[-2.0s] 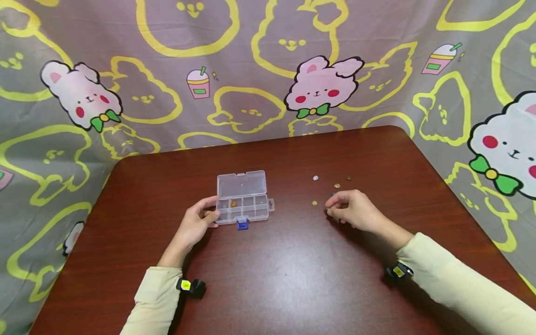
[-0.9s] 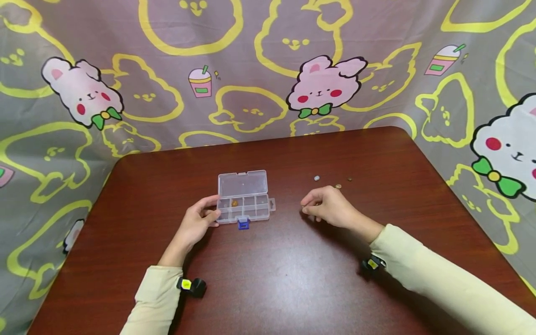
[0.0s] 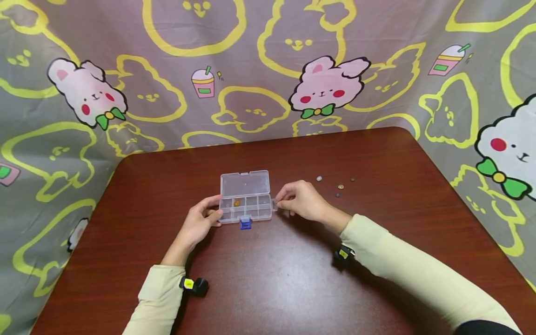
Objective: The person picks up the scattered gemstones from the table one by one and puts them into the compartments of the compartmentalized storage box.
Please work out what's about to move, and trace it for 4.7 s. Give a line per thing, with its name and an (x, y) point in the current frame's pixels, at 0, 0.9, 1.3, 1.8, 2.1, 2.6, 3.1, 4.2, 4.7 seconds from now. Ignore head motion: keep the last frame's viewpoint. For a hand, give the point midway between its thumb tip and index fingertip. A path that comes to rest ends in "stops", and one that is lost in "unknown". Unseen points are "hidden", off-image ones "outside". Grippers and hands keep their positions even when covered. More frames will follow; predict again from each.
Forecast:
pale green gemstone: (275, 205) (253, 197) (250, 198) (249, 199) (251, 201) (254, 205) stops
right hand: (277, 204) (253, 199) (249, 200) (249, 201) (250, 200) (260, 196) (277, 199) (318, 208) (331, 206)

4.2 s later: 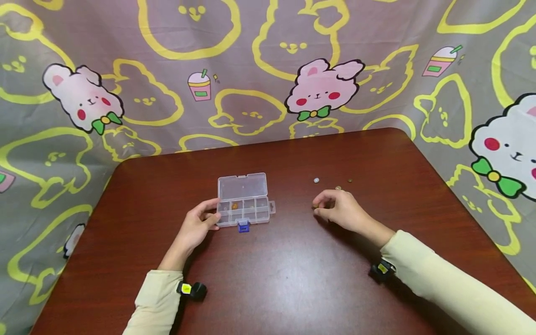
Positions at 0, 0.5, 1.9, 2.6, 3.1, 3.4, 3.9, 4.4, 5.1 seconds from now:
dark blue-gray gemstone: hidden hidden (334, 197) (335, 197) (335, 198) (335, 198) (332, 200) (326, 201) (311, 201)
right hand: (315, 210) (329, 207) (335, 199) (335, 199) (336, 201) (336, 201) (335, 202) (329, 203) (314, 203)

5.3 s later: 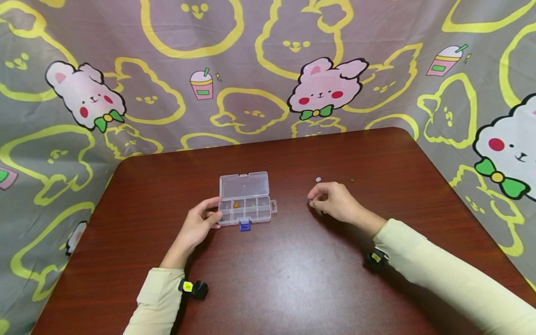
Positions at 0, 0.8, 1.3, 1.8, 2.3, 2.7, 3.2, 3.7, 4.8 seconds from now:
dark blue-gray gemstone: (308, 201) (286, 200) (272, 200) (265, 199) (263, 199) hidden hidden hidden hidden
right hand: (311, 202) (287, 201) (273, 201) (265, 201) (262, 201) (269, 199) (286, 199) (308, 203) (318, 204)

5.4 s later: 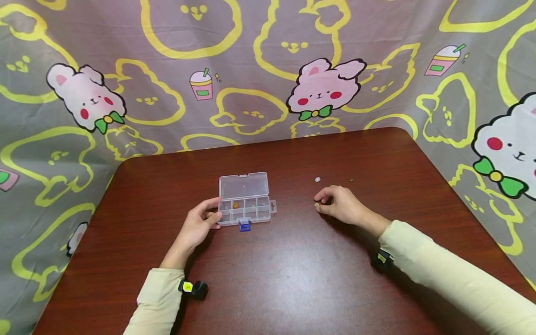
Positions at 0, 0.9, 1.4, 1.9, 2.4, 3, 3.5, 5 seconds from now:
yellow gemstone: (317, 204) (317, 204) (317, 205) (317, 206) (318, 205) (316, 204) (309, 204) (276, 203)
right hand: (316, 206) (316, 207) (317, 207) (318, 208) (319, 207) (317, 206) (310, 206) (275, 205)

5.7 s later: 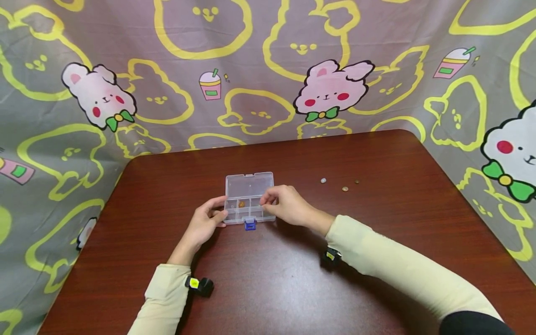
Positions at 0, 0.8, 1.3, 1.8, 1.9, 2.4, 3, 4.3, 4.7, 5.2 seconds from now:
yellow gemstone: (262, 205) (241, 209) (232, 212) (228, 212) (228, 212) (228, 213) (232, 216) stops
right hand: (262, 207) (242, 212) (232, 215) (228, 216) (228, 216) (227, 217) (235, 214) (294, 201) (314, 198) (331, 193)

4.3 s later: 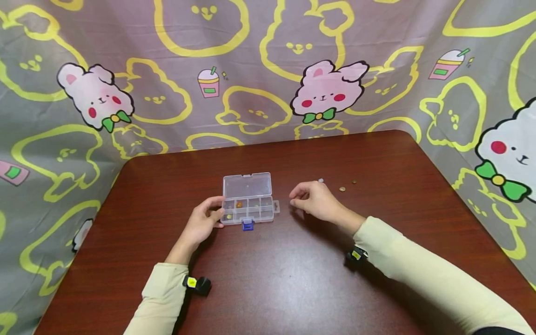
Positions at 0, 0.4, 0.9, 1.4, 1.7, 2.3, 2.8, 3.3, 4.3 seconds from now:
right hand: (291, 201) (311, 198) (328, 193) (340, 191) stops

